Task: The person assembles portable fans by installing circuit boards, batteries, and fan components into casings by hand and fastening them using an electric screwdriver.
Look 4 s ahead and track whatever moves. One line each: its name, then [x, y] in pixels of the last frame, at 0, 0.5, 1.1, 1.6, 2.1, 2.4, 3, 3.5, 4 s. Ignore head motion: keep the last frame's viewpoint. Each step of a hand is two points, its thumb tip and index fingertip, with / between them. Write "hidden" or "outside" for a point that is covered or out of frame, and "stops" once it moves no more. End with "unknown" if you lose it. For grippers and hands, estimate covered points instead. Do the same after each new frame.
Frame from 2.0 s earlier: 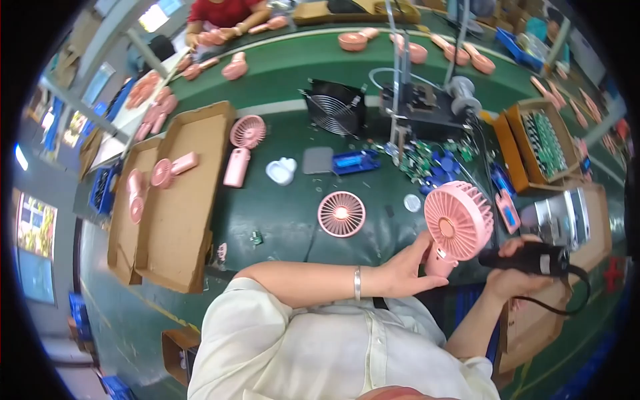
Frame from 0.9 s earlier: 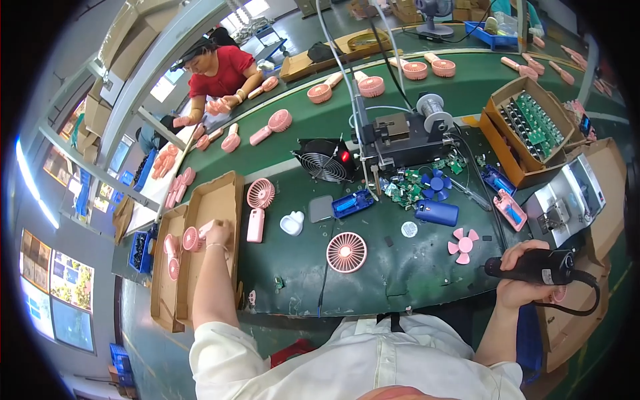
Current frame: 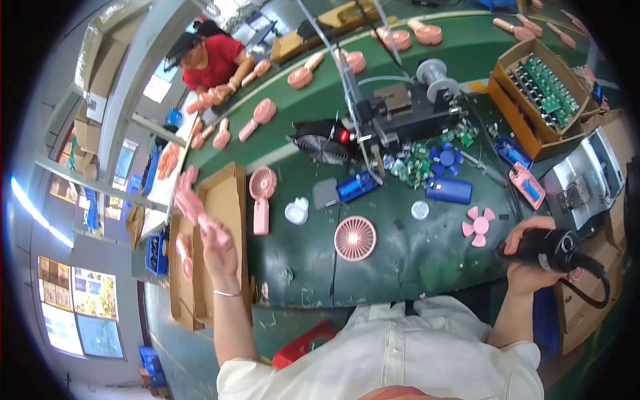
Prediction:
pink handheld fan: [194, 210] [477, 201] [493, 210] [491, 216] [475, 216] [469, 216] [467, 217] [462, 214] [477, 226]
black electric screwdriver: [542, 249] [558, 251] [557, 238] [554, 230] [539, 240] [555, 227] [550, 233] [558, 252] [568, 285]
left hand: [211, 229]/[208, 218] [474, 231]/[478, 216] [488, 240]/[495, 223] [489, 249]/[497, 221] [472, 253]/[492, 235] [473, 253]/[489, 237] [476, 253]/[487, 234] [478, 254]/[485, 232] [478, 259]/[490, 238]
right hand: [571, 275]/[524, 222] [585, 288]/[546, 230] [588, 262]/[547, 218] [586, 251]/[543, 210] [560, 267]/[525, 211] [590, 249]/[544, 209] [592, 274]/[560, 203] [584, 307]/[562, 226] [577, 333]/[562, 249]

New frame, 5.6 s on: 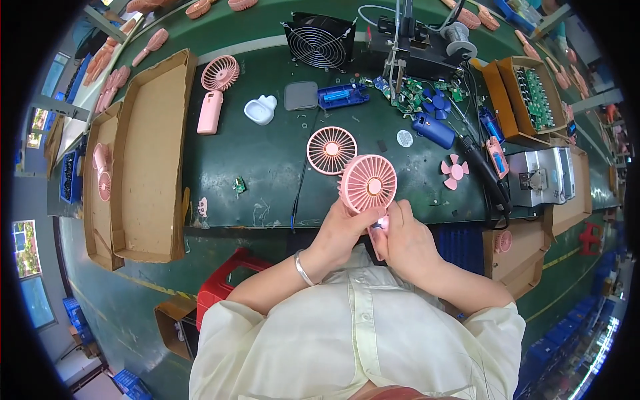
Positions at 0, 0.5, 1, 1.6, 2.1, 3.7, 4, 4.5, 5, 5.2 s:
pink handheld fan: [371, 198] [352, 182] [356, 166] [325, 164] [316, 199] [394, 227] [391, 224] [378, 194] [377, 158] [377, 158]
left hand: [380, 210]/[382, 198] [358, 185]/[367, 185] [372, 180]/[366, 154] [330, 175]/[346, 163] [312, 212]/[335, 198] [403, 201]/[402, 197] [398, 193]/[397, 191] [388, 149]/[388, 151] [379, 114]/[379, 114] [380, 113]/[380, 113]
right hand: [378, 231]/[392, 210] [372, 217]/[370, 208] [392, 204]/[405, 174] [385, 208]/[392, 183] [392, 218]/[405, 202] [414, 211]/[430, 198] [413, 203]/[428, 189] [410, 150]/[404, 147] [397, 120]/[402, 116] [397, 121]/[402, 116]

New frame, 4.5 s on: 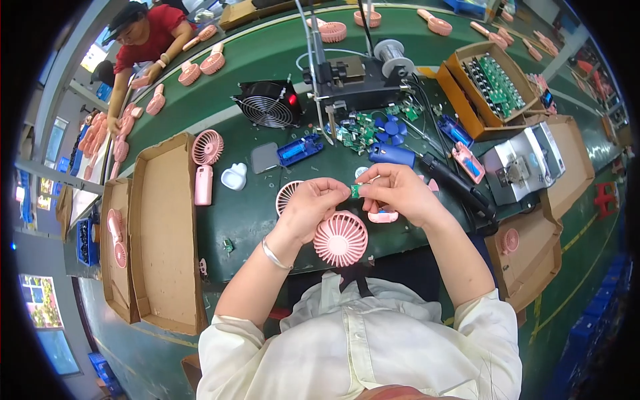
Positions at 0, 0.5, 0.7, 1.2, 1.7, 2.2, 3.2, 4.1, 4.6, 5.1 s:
pink handheld fan: [344, 235] [340, 202] [339, 202] [338, 198] [339, 198] [337, 196] [338, 196] [360, 195] stops
left hand: [346, 192]/[348, 192] [333, 159]/[334, 159] [333, 159]/[334, 158] [333, 156]/[334, 156] [330, 153]/[333, 156] [330, 150]/[331, 152] [334, 156]/[333, 155] [350, 157]/[349, 159] stops
right hand: [364, 188]/[361, 186] [351, 161]/[356, 155] [351, 161]/[356, 155] [353, 159]/[356, 152] [352, 157]/[358, 151] [354, 152]/[359, 147] unknown

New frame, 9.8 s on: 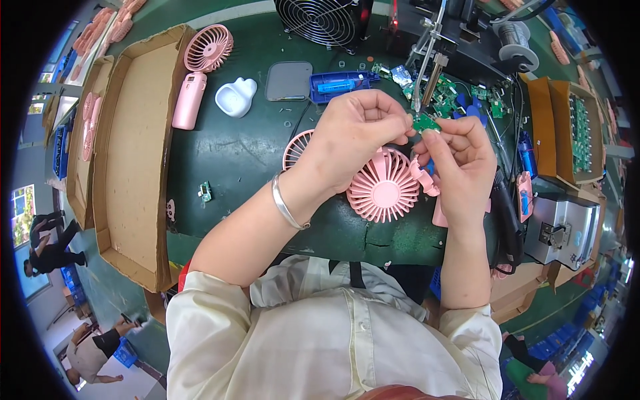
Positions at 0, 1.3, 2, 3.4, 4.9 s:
pink handheld fan: [386, 184] [380, 239] [434, 240] [463, 201] [366, 234]
left hand: [408, 121]/[407, 121] [404, 162]/[405, 174] [433, 195]/[447, 204] [396, 268]/[406, 192] [362, 258]/[380, 258]
right hand: [431, 135]/[439, 128] [429, 220]/[440, 197] [480, 293]/[503, 265] [455, 282]/[508, 223] [428, 262]/[434, 246]

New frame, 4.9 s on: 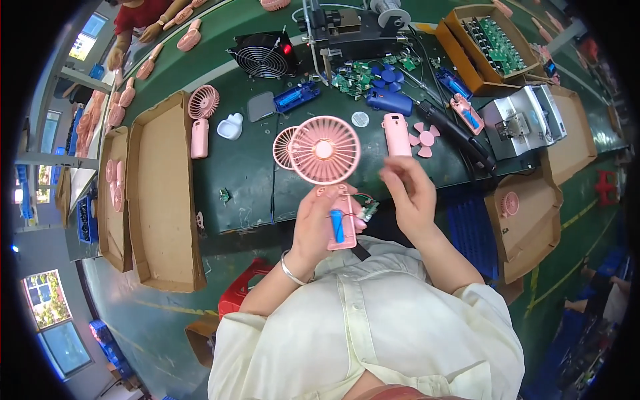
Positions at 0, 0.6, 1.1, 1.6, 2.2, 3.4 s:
pink handheld fan: [329, 173] [302, 194] [283, 186] [292, 184] [315, 188] [432, 183]
left hand: [332, 190]/[350, 191] [304, 201]/[326, 203] [293, 195]/[309, 170] [303, 192]/[323, 176] [317, 197]/[337, 187] [418, 186]/[437, 192]
right hand: [385, 179]/[384, 165] [330, 221]/[312, 215] [331, 220]/[318, 211] [340, 221]/[323, 205] [354, 204]/[338, 193] [446, 214]/[444, 196]

